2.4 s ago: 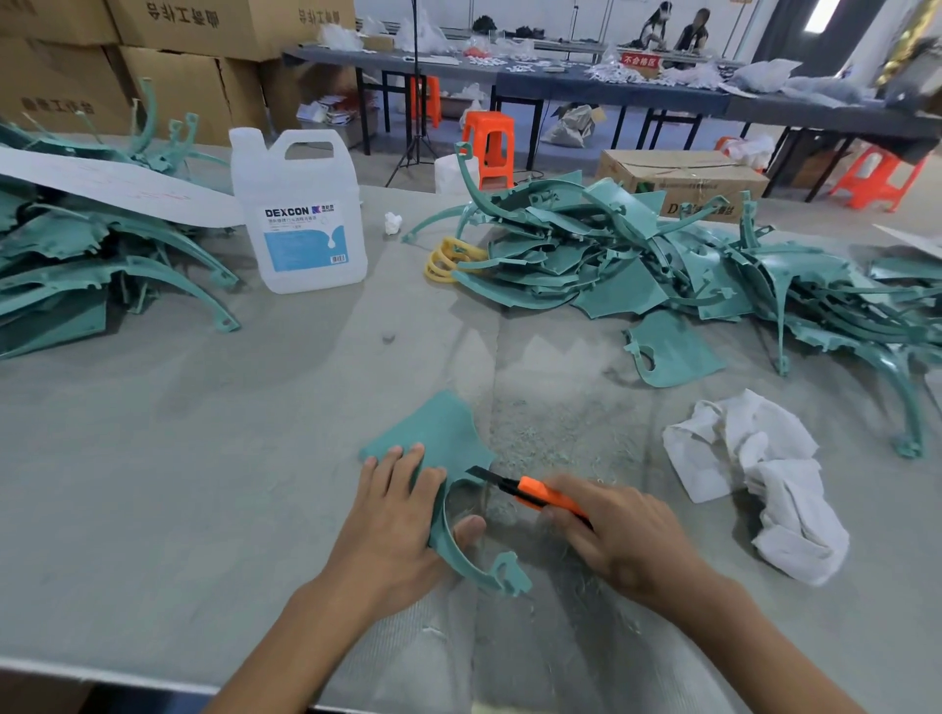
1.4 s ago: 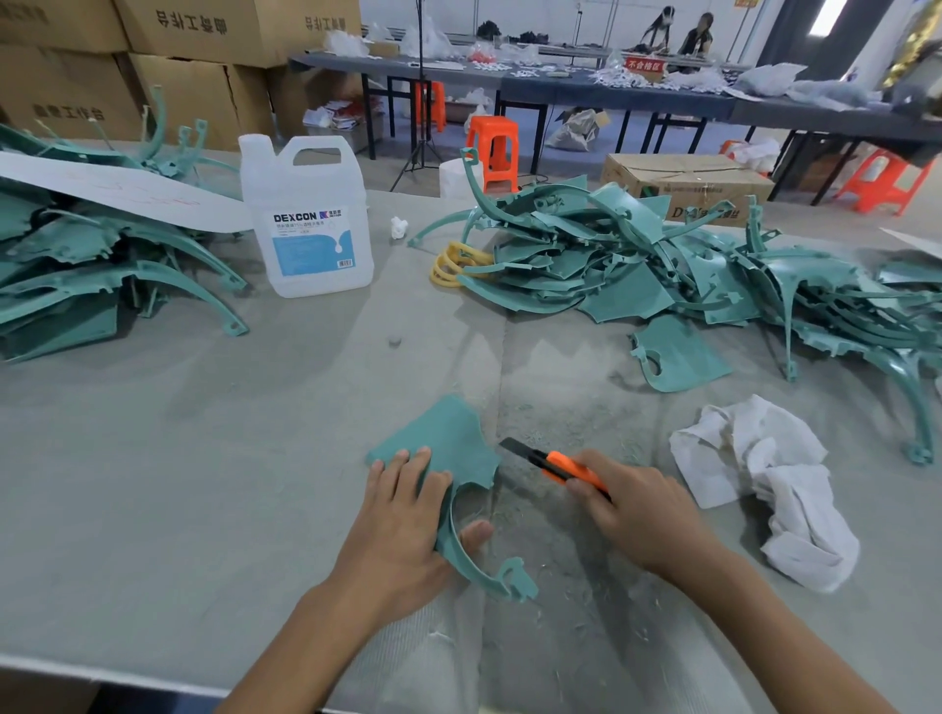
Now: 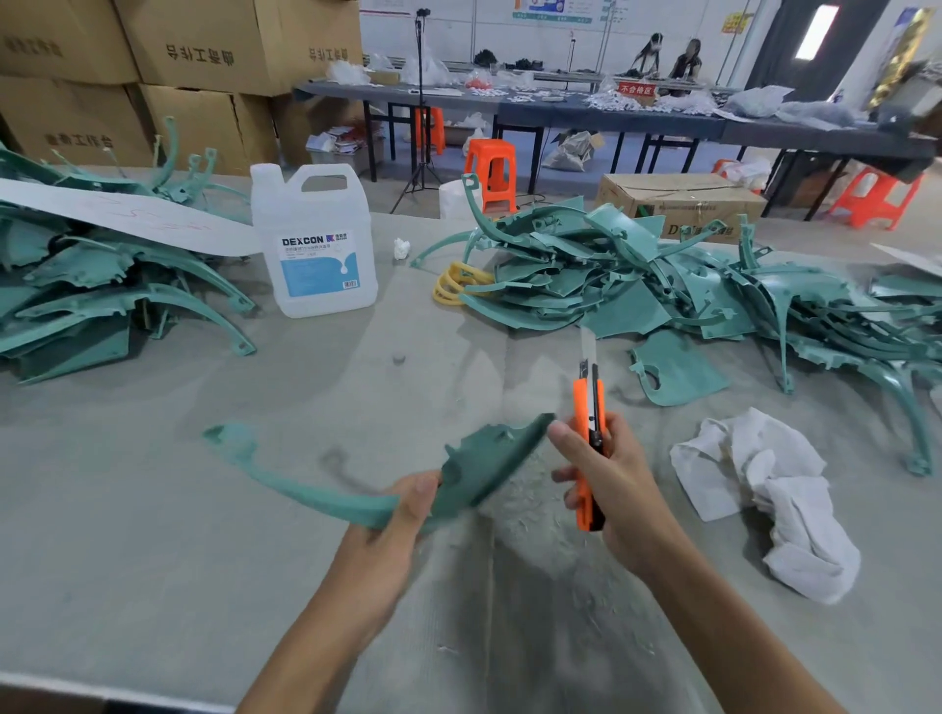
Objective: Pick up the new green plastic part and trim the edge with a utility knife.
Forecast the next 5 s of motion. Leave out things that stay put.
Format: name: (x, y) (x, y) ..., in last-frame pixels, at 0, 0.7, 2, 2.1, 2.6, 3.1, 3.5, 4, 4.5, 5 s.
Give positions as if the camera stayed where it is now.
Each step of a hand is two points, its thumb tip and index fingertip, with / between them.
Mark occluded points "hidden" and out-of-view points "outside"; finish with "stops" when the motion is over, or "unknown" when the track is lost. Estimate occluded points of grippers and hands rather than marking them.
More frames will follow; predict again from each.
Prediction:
green plastic part with curved arm: (478, 464) (513, 461) (471, 432) (471, 430) (456, 430) (452, 432) (461, 432) (476, 463) (476, 462) (485, 451)
orange utility knife: (590, 434) (614, 403) (589, 431) (550, 455) (521, 439) (518, 438) (507, 425) (566, 400) (591, 435) (562, 443)
left hand: (433, 479)/(460, 476) (456, 529)/(451, 535) (461, 460)/(437, 470) (461, 453)/(436, 464) (455, 442)/(425, 461) (447, 445)/(420, 468) (451, 436)/(419, 463) (461, 451)/(420, 484) (463, 480)/(452, 486) (493, 530)/(478, 435)
right hand: (548, 430)/(564, 432) (571, 412)/(588, 413) (592, 448)/(586, 408) (558, 478)/(556, 424) (532, 461)/(524, 415) (529, 458)/(521, 412) (519, 441)/(513, 393) (563, 411)/(553, 373) (597, 384)/(561, 411) (521, 442)/(526, 439)

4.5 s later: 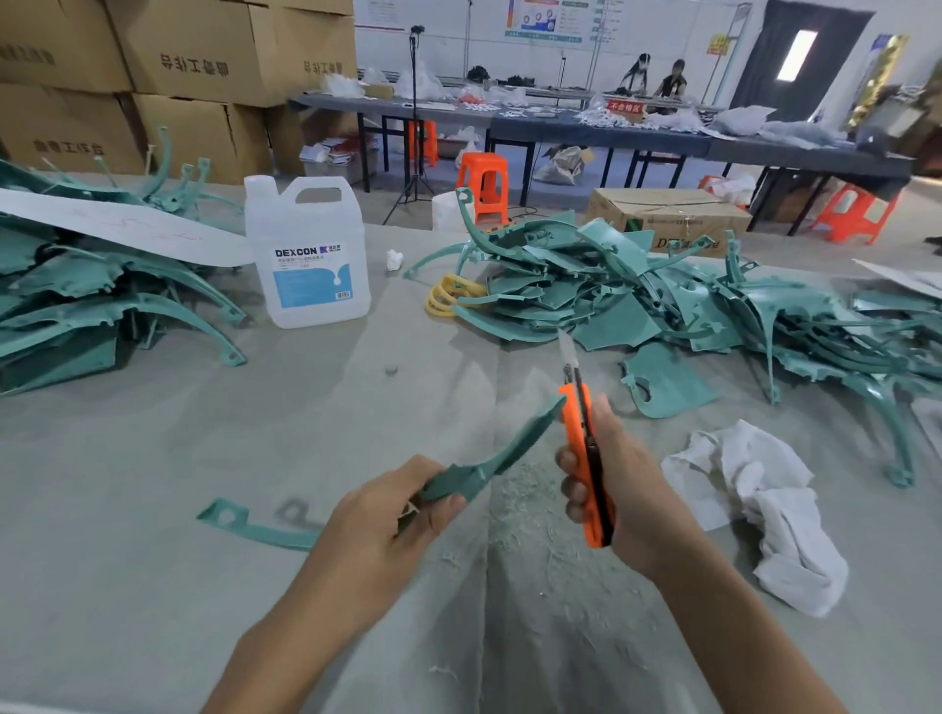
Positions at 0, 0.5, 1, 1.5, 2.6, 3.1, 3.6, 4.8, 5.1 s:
green plastic part with curved arm: (471, 477) (480, 465) (460, 442) (464, 445) (462, 444) (488, 440) (486, 421) (444, 471) (447, 473)
orange utility knife: (586, 449) (557, 457) (518, 472) (537, 453) (536, 451) (562, 430) (554, 387) (517, 489) (491, 486)
left hand: (458, 495)/(447, 502) (488, 546)/(473, 449) (461, 445)/(435, 471) (460, 446)/(437, 476) (460, 445)/(438, 472) (488, 455)/(512, 421) (512, 447)/(521, 437) (455, 420)/(440, 417) (457, 422)/(441, 427)
right hand: (591, 398)/(555, 425) (515, 456)/(521, 453) (525, 488)/(537, 516) (536, 463)/(547, 500) (530, 456)/(536, 495) (525, 406)/(526, 414) (537, 411)/(552, 343) (512, 460)/(517, 419) (488, 454)/(491, 420)

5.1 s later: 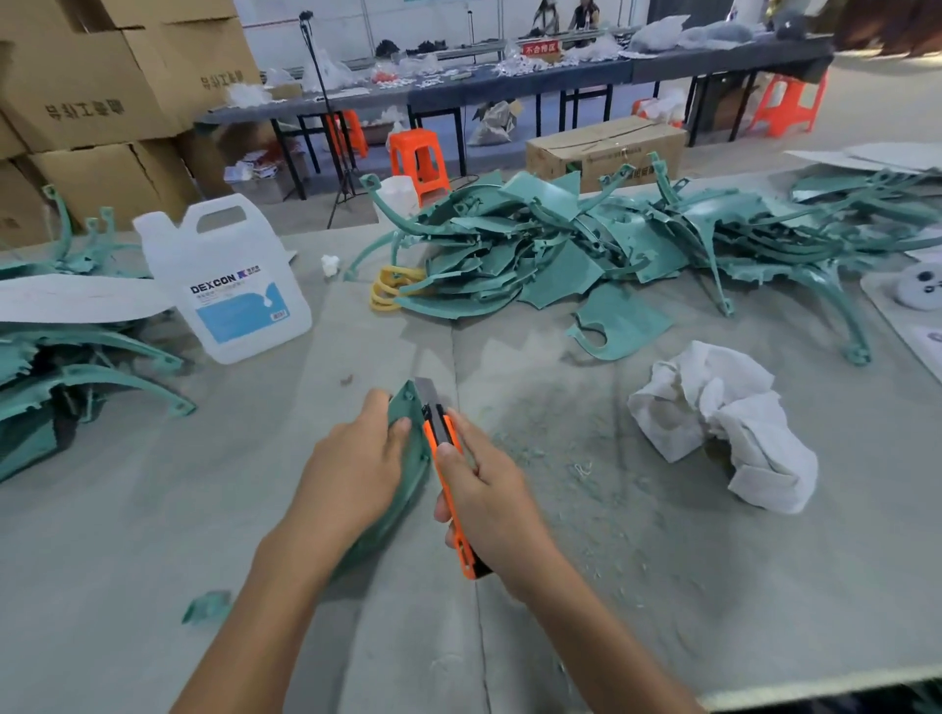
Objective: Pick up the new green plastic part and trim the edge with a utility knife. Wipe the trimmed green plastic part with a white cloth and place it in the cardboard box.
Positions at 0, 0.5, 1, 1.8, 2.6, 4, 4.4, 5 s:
green plastic part with curved arm: (406, 471) (410, 474) (402, 474) (390, 494) (398, 488) (371, 449) (393, 418) (392, 436)
orange utility knife: (449, 474) (443, 477) (455, 486) (417, 481) (433, 498) (523, 512) stops
white cloth: (730, 417) (730, 417) (730, 417) (730, 417) (730, 417) (720, 408) (545, 334) (446, 369)
left hand: (405, 418)/(389, 428) (408, 417)/(388, 433) (399, 411)/(382, 428) (391, 435)/(384, 440) (390, 443)/(392, 439) (367, 461)/(360, 432) (400, 465)/(393, 401) (396, 470)/(379, 385)
right hand: (440, 443)/(434, 409) (443, 470)/(457, 442) (456, 480)/(464, 483) (421, 443)/(416, 441) (442, 490)/(455, 487) (734, 361)/(731, 361) (604, 214)/(534, 294) (445, 354)/(443, 361)

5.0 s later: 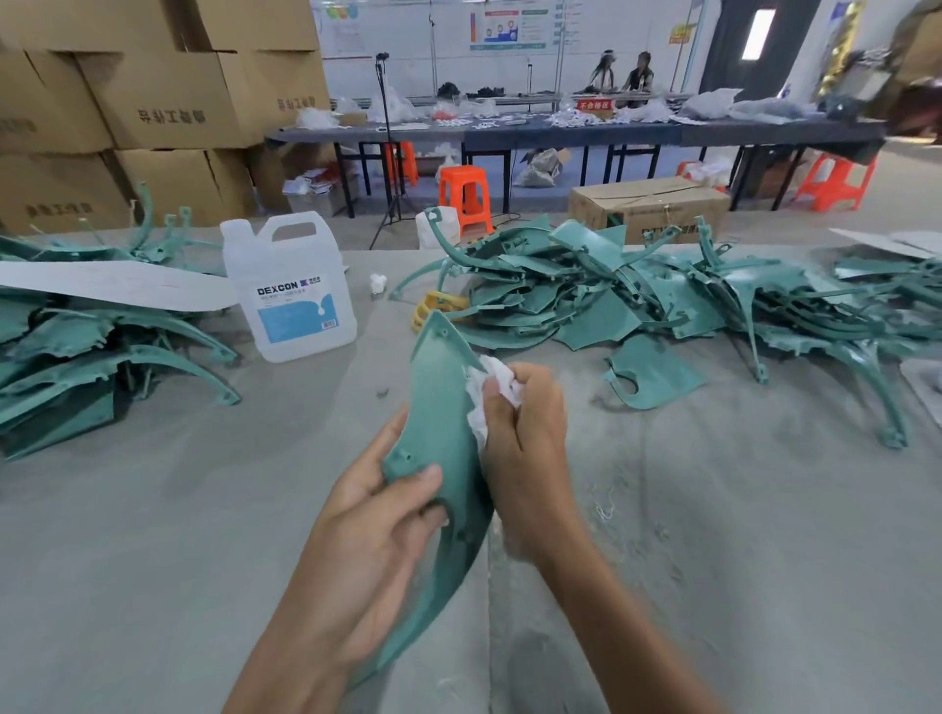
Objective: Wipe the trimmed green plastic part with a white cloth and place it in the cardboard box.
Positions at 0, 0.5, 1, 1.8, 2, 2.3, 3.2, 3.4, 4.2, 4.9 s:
green plastic part with curved arm: (442, 449) (446, 399) (412, 471) (420, 490) (393, 463) (453, 514) (465, 501) (421, 566) (435, 597) (451, 612)
white cloth: (493, 395) (534, 487) (543, 520) (460, 386) (476, 540) (534, 432) (394, 444) (422, 412) (466, 493) (474, 457)
left hand: (443, 480)/(433, 401) (409, 444)/(393, 375) (375, 427)/(333, 357) (411, 483)/(446, 429) (349, 445)/(381, 412) (420, 482)/(455, 451) (336, 442)/(430, 461) (391, 468)/(452, 443) (414, 514)/(441, 496) (407, 589)/(444, 569)
right hand: (495, 381)/(491, 387) (520, 384)/(509, 383) (463, 465)/(465, 462) (472, 445)/(459, 416) (475, 558)/(468, 580) (539, 368)/(529, 391) (390, 540)/(378, 493) (427, 457)/(424, 467) (449, 463)/(470, 426) (462, 460)/(474, 450)

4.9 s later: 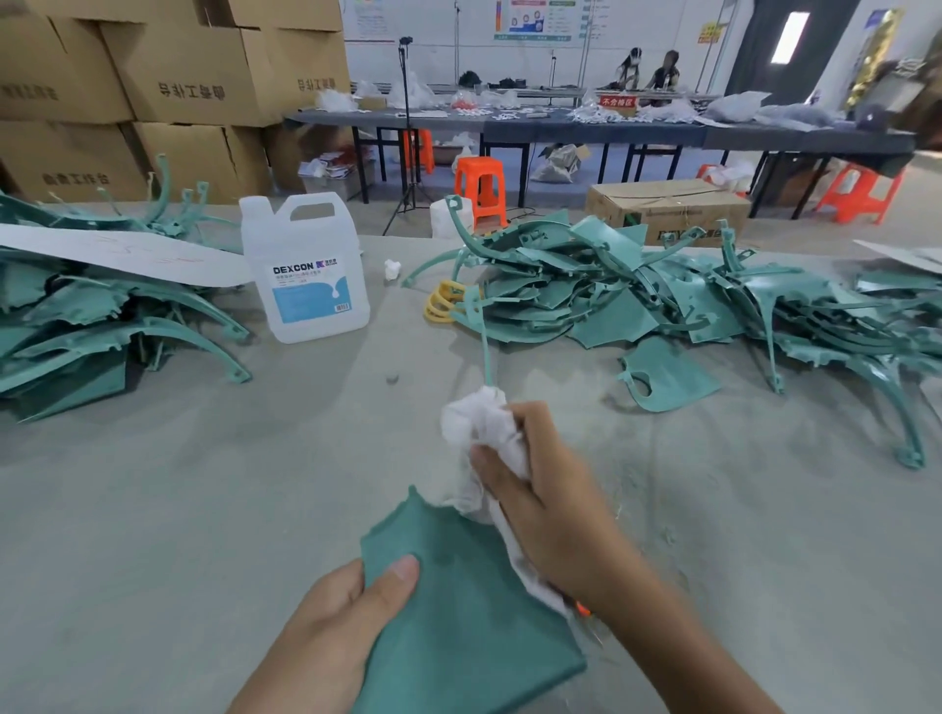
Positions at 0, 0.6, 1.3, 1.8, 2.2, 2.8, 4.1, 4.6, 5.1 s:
green plastic part with curved arm: (459, 604) (438, 583) (465, 464) (462, 499) (449, 414) (416, 473) hidden hidden hidden
white cloth: (489, 449) (519, 407) (546, 528) (547, 453) (431, 466) (685, 473) hidden hidden (676, 478)
left hand: (416, 577)/(453, 559) (407, 554)/(448, 542) (349, 444)/(349, 482) (425, 479)/(468, 451) (411, 430)/(469, 423) (352, 458)/(380, 437) unknown
right hand: (477, 451)/(490, 442) (533, 360)/(544, 325) (533, 427)/(532, 486) (561, 409)/(569, 437) (426, 532)/(416, 460) (721, 467)/(737, 462) unknown

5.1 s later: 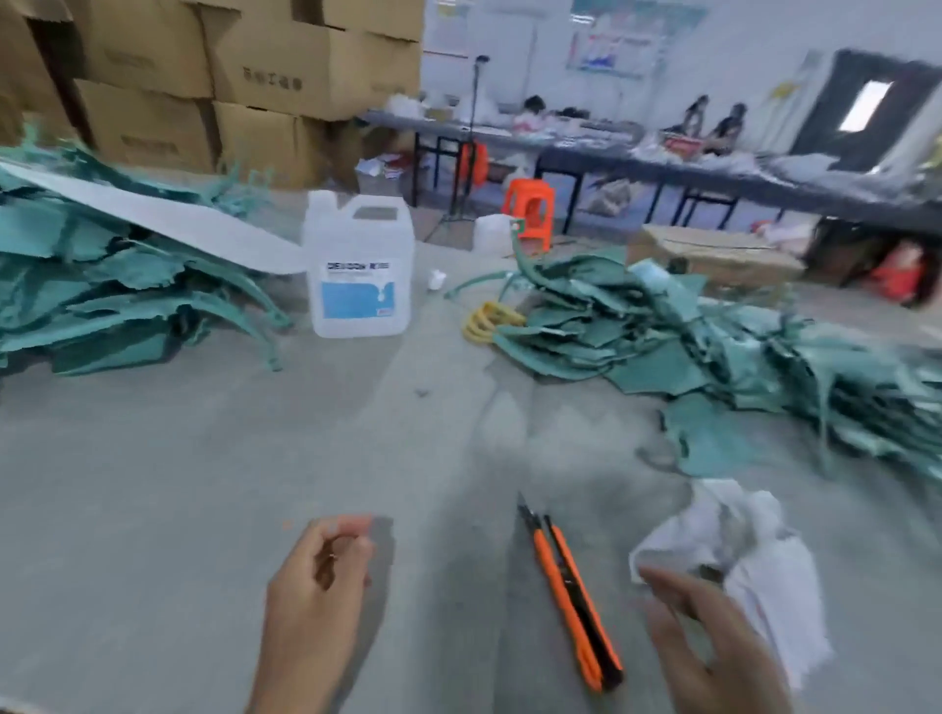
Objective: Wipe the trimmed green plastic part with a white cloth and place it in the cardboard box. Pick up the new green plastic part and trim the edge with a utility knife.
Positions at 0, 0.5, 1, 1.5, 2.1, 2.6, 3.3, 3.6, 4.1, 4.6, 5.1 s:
orange utility knife: (573, 596) (573, 596) (573, 596) (573, 596) (587, 581) (666, 625) (558, 570) (559, 572) (558, 577) (566, 571) (566, 567)
green plastic part with curved arm: (709, 436) (744, 425) (560, 536) (498, 553) (478, 549) (479, 545) (473, 550) (473, 551) (475, 552) (480, 523) (482, 526)

